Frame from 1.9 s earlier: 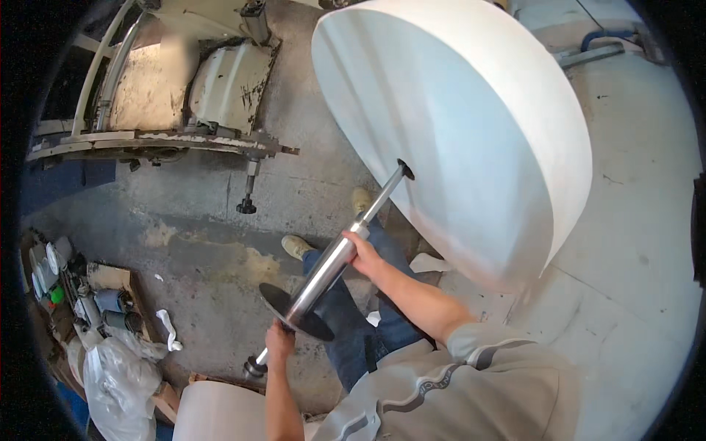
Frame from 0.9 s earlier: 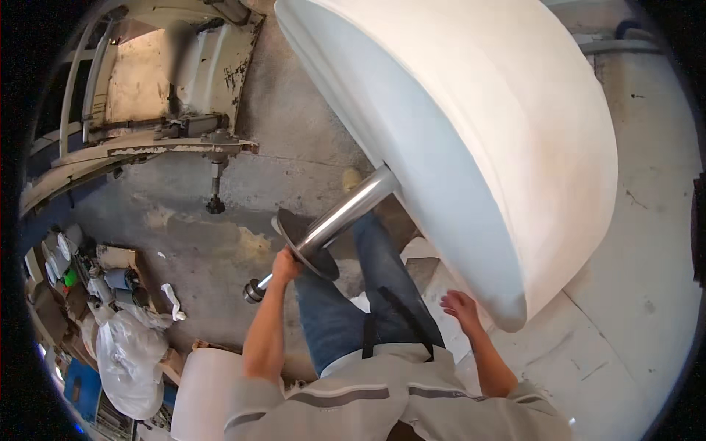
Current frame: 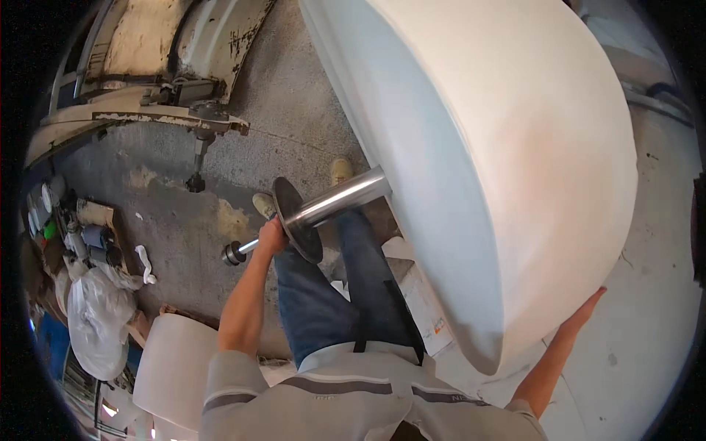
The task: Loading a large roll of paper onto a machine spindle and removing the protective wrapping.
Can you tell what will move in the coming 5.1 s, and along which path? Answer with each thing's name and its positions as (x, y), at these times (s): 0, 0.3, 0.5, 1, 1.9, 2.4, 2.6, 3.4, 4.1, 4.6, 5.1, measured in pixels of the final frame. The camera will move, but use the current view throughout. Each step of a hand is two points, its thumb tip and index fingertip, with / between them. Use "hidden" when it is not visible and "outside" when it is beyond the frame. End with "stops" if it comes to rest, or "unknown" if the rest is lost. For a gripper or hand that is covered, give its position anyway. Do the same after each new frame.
large white paper roll: (485, 171) (470, 157) (466, 144) (471, 148) (453, 129) (402, 87) (383, 68) (327, 75) (292, 125) (299, 133) (349, 131)
steel spindle shaft with black flange: (314, 212) (330, 197) (356, 184) (421, 10) stops
left hand: (290, 234)/(286, 221) (325, 215)/(321, 201) (362, 191)/(358, 179) (420, 332)/(426, 286) (487, 343)/(442, 277) (522, 299)/(452, 233) (546, 299)/(444, 235) (335, 230)/(307, 137) (239, 277)/(243, 204) (292, 281)/(270, 260) (602, 70)/(610, 108)
right hand: (603, 291)/(591, 275) (605, 300)/(589, 274) (611, 290)/(595, 259) (599, 266)/(583, 252) (628, 192)/(605, 191) unknown

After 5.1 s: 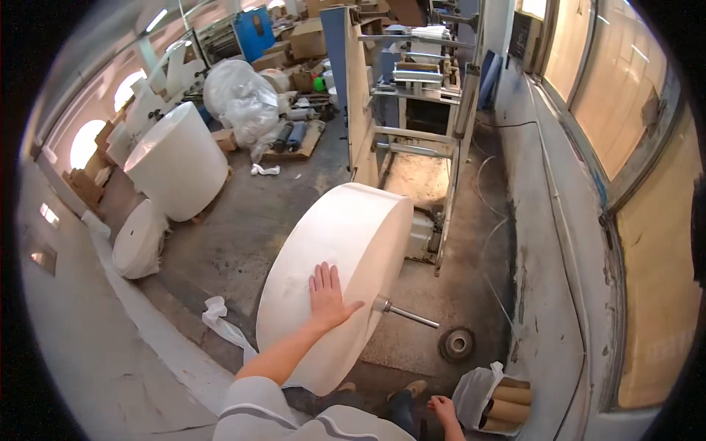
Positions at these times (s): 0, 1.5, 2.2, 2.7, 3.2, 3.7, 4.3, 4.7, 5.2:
dark metal flange disc: (457, 344) (457, 344) (452, 339) (449, 343) (419, 318) (392, 307) (389, 305) (388, 303) (389, 309)
left hand: (360, 298)/(337, 269) (307, 254)/(285, 234) (318, 266)/(292, 247) (364, 273)/(330, 253) (363, 277)/(331, 253) (357, 279)/(328, 251) (363, 278)/(334, 251) (363, 281)/(335, 251) (404, 319)/(403, 308)
right hand: (435, 397)/(434, 399) (457, 369)/(460, 375) (456, 341)/(458, 349) (460, 347)/(462, 354) (424, 323)/(432, 330) (395, 311)/(401, 318) (384, 306)/(392, 312) (387, 318)/(395, 305) (389, 318)/(397, 300)

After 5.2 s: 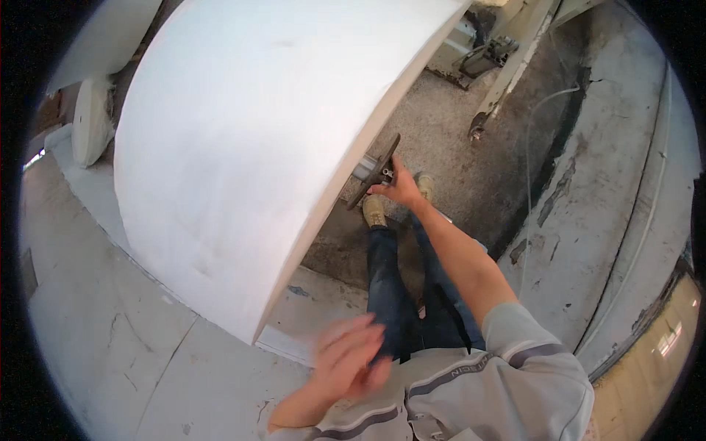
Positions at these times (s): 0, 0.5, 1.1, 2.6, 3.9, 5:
steel spindle shaft with black flange: (366, 169) (382, 187) (376, 187) (413, 190) stops
dark metal flange disc: (375, 171) (355, 176) (340, 166) (370, 144) (356, 158) (357, 157)
small metal hex key: hidden hidden hidden (609, 335) (380, 132) (378, 134)
left hand: (381, 354)/(384, 339) (364, 183)/(364, 186) (360, 161)/(357, 176) (387, 146)/(383, 160) (375, 155)/(368, 161) (375, 154)/(370, 160)
right hand: (372, 192)/(391, 154) (379, 198)/(388, 179) (389, 203)/(392, 196) (604, 343)/(605, 337) (391, 131)/(388, 128) (382, 131)/(388, 142)

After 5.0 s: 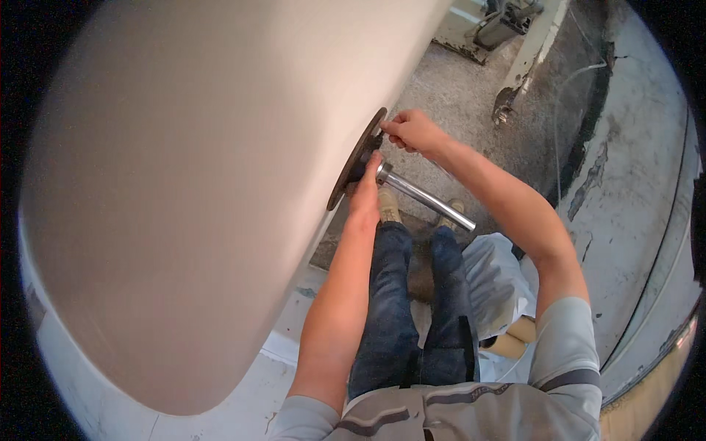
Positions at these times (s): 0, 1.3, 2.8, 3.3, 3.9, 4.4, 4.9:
large white paper roll: (204, 187) (204, 187) (348, 93) (303, 134) (207, 303) (103, 422) hidden
small metal hex key: (379, 130) (380, 133) (637, 359) (639, 363) hidden hidden hidden
left hand: (378, 156)/(375, 161) (376, 158)/(372, 167) (300, 263)/(300, 262) (192, 293)/(163, 288) (223, 343)/(165, 340) (133, 300)/(127, 260) (125, 305)/(135, 253)
right hand: (384, 126)/(394, 139) (396, 132)/(387, 128) (625, 373)/(628, 365) (629, 373)/(633, 368) (564, 388)/(579, 375) (253, 353)/(264, 321) (247, 350)/(256, 333)

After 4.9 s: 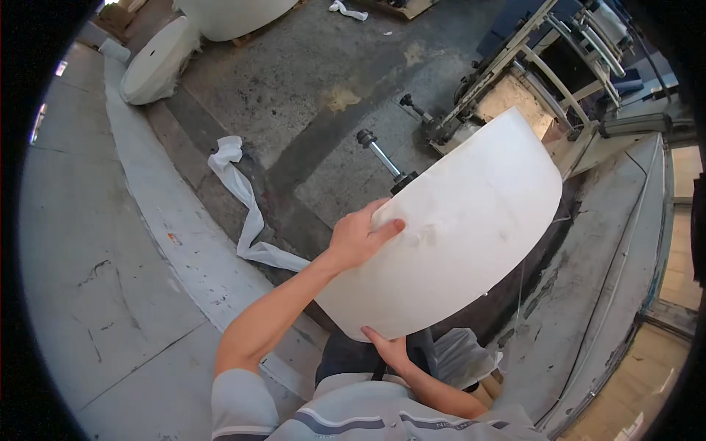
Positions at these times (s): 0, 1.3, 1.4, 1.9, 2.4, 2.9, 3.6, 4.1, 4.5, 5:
large white paper roll: (441, 232) (456, 224) (459, 220) (480, 217) (502, 215) (448, 170) (425, 162) (429, 168) (431, 170) (431, 179)
steel spindle shaft with black flange: (385, 160) (385, 160) (385, 160) (385, 160) (456, 222) (485, 251) (468, 242) (471, 249) (467, 247) (472, 250)
left hand: (407, 224)/(393, 203) (500, 191)/(492, 151) (493, 186)/(483, 151) (513, 214)/(501, 172) (541, 172)/(523, 150) (459, 145)/(436, 142) (422, 85)/(393, 99) (436, 98)/(409, 114) (473, 112)/(445, 128) (501, 132)/(478, 151)
right hand: (368, 329)/(376, 318) (476, 299)/(482, 291) (470, 303)/(475, 292) (466, 321)/(466, 312) (493, 280)/(492, 274) (498, 278)/(512, 269) (501, 264)/(500, 264) (506, 265)/(505, 262) (507, 263)/(507, 261) (511, 264)/(513, 261)

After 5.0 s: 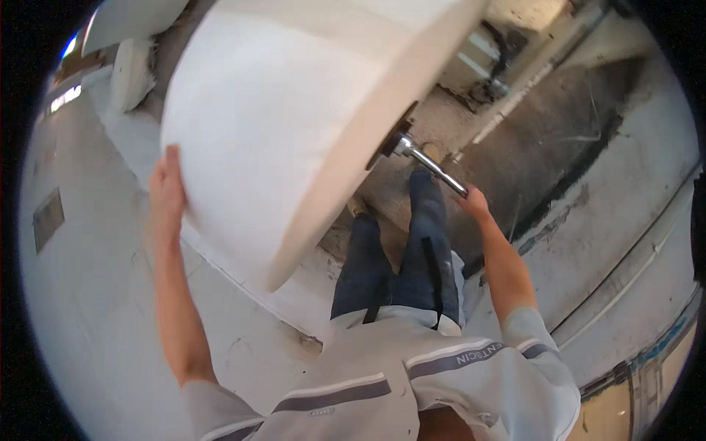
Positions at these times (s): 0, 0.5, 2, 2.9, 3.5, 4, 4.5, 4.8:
large white paper roll: (303, 116) (361, 118) (399, 126) (399, 126) (399, 126) (399, 126) (399, 126) (412, 140)
steel spindle shaft with black flange: (432, 166) (286, 67) stops
left hand: (176, 147)/(189, 164) (217, 294)/(177, 263) (170, 196)/(173, 181) (158, 68)/(164, 67) outside/(186, 1) outside (191, 1)/outside (146, 31)/outside
right hand: (458, 198)/(466, 193) (407, 207)/(415, 185) (181, 205)/(188, 193) outside outside (198, 67)/(202, 71) (176, 133)/(187, 138) (200, 204)/(223, 206)

